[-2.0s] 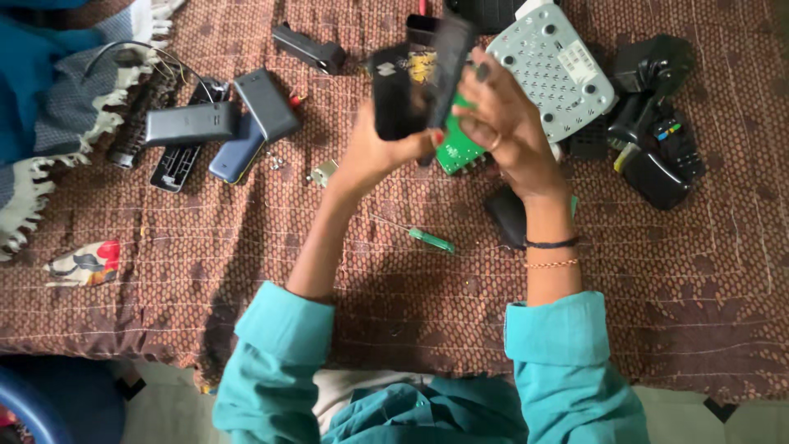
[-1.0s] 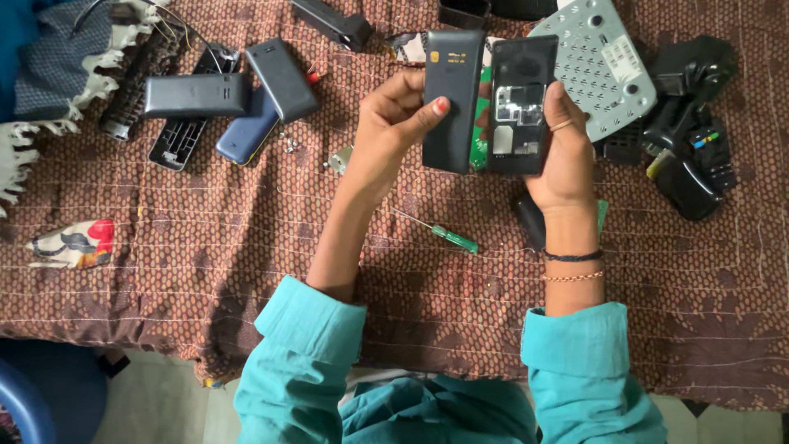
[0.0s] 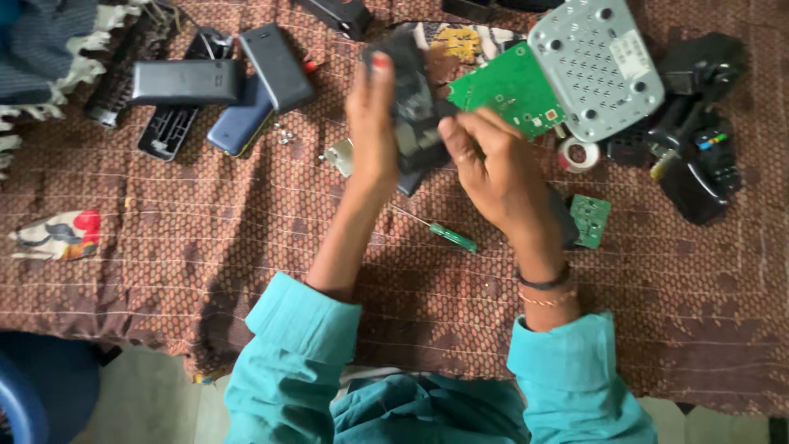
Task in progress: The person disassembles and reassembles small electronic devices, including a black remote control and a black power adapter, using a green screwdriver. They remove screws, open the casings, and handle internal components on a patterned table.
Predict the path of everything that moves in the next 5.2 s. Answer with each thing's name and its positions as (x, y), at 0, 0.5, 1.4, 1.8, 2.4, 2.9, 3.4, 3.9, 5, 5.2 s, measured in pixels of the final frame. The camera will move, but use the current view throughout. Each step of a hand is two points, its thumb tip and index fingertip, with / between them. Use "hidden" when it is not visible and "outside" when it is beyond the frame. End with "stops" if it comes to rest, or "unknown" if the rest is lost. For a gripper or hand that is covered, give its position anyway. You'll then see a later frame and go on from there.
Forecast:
black phone body with exposed internals: (411, 101) (367, 86) (430, 107) (433, 115) (433, 122) (431, 124) (431, 119) (434, 123) (452, 146) (447, 153)
green screwdriver: (438, 228) (446, 191) (465, 104) (467, 107) (484, 106) (477, 117) (473, 116) (475, 117) (518, 133) (522, 132)
left hand: (375, 57)/(405, 42) (316, 51)/(353, 7) (390, 64)/(439, 36) (399, 66)/(440, 83) (405, 69)/(455, 96) (403, 70)/(453, 98) (405, 72)/(448, 95) (406, 72)/(456, 94) (467, 113)/(479, 113) (475, 118)/(488, 123)
right hand: (439, 147)/(451, 144) (455, 161)/(448, 160) (471, 130)/(463, 100) (466, 128)/(465, 95) (475, 126)/(483, 109) (482, 130)/(479, 108) (479, 134)/(472, 111) (479, 128)/(472, 105) (487, 132)/(500, 101) (491, 125)/(497, 113)

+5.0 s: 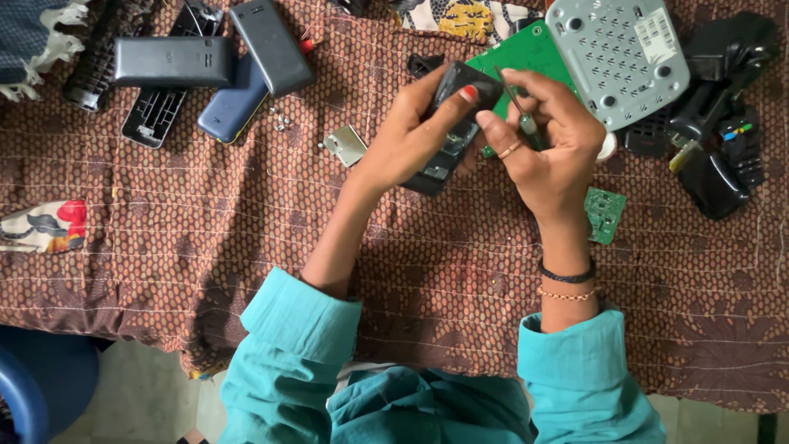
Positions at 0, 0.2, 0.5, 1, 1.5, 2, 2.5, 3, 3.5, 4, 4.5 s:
black phone body with exposed internals: (451, 131) (446, 138) (430, 121) (354, 88) (362, 89) (368, 88) (369, 88) (362, 87) (239, 76) (254, 82) (355, 92)
green screwdriver: (525, 118) (529, 117) (568, 100) (499, 146) (532, 134) (547, 124) (538, 131) (527, 134) (543, 159) (542, 150) (546, 144)
small black oval piece: hidden hidden hidden hidden (473, 143) (473, 143) (473, 143) (473, 143) (506, 166) (497, 147) (514, 115)
left hand: (469, 94)/(481, 94) (478, 100)/(491, 106) (436, 65)/(455, 83) (337, 26)/(361, 37) (348, 28)/(370, 39) (360, 33)/(377, 45) (360, 32)/(377, 42) (350, 27)/(369, 38) (184, 23)/(218, 25) (203, 26)/(239, 30) (342, 29)/(361, 38)
right hand: (490, 115)/(505, 81) (494, 108)/(501, 94) (535, 92)/(536, 89) (486, 151)/(484, 126) (504, 137)/(500, 113) (508, 137)/(507, 120) (507, 136)/(505, 127) (509, 143)/(497, 121) (509, 181)/(506, 154) (516, 145)/(504, 138) (496, 149)/(508, 77)

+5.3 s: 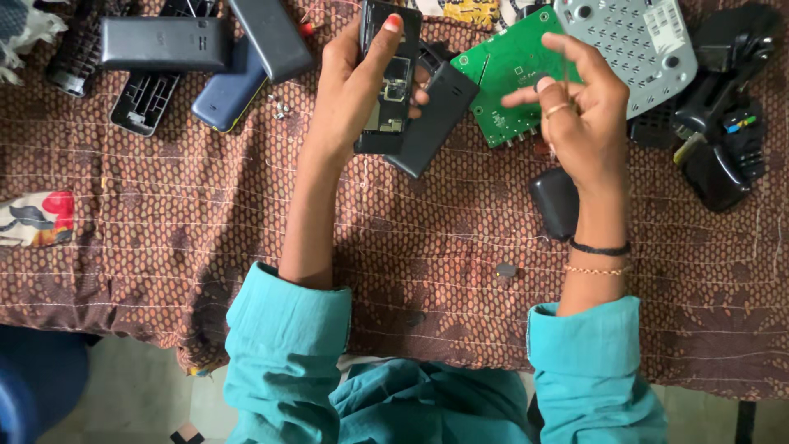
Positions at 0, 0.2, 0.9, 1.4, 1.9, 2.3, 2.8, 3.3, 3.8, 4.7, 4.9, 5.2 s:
black phone body with exposed internals: (387, 79) (384, 78) (372, 78) (376, 78) (376, 79) (372, 78) (420, 101) (423, 100) (435, 93) (423, 91) (417, 78) (413, 77)
green screwdriver: (568, 101) (549, 90) (581, 83) (576, 81) (572, 91) (577, 81) (535, 92) (480, 106) (477, 108) (493, 87) (462, 89) (459, 90)
small black oval piece: (544, 85) hidden hidden hidden (527, 89) (523, 96) stops
left hand: (392, 21)/(407, 31) (386, 14)/(399, 34) (374, 16)/(385, 35) (378, 16)/(387, 33) (380, 22)/(388, 39) (378, 21)/(383, 39) (448, 88)/(449, 23) (457, 95)/(452, 28) (432, 58)/(445, 26) (383, 27)/(444, 36) (363, 25)/outside (366, 28)/outside
right hand: (542, 84)/(541, 42) (526, 81)/(526, 36) (536, 88)/(600, 33) (532, 82)/(573, 43) (534, 97)/(569, 50) (543, 82)/(569, 47) (512, 101)/(505, 84) (480, 112)/(479, 89) (470, 105)/(476, 95) (493, 88)/(484, 79) (474, 106)/(473, 70) (459, 107)/(467, 88)

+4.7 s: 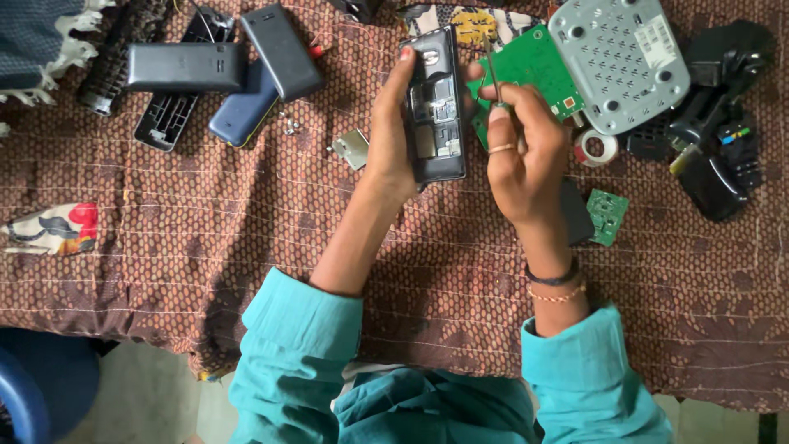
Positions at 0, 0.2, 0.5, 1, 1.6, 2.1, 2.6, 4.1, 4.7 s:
black phone body with exposed internals: (435, 106) (429, 94) (425, 93) (420, 88) (420, 89) (422, 94) (425, 95) (450, 109) (442, 115)
green screwdriver: (499, 101) (471, 103) (468, 104) (469, 103) (467, 102) (465, 102) (465, 102) (477, 110) (473, 113)
left hand: (399, 49)/(455, 56) (381, 47)/outside (383, 50)/(401, 6) (387, 49)/(403, 10) (389, 50)/(414, 15) (379, 49)/(418, 27) (385, 52)/(421, 31) (426, 61)/(459, 73) (424, 62)/(458, 99)
right hand: (499, 102)/(491, 94) (481, 118)/(480, 86) (468, 120)/(476, 102) (468, 121)/(478, 96) (468, 115)/(478, 98) (468, 115)/(476, 97) (471, 115)/(472, 97) (503, 86)/(463, 120) (497, 91)/(471, 130)

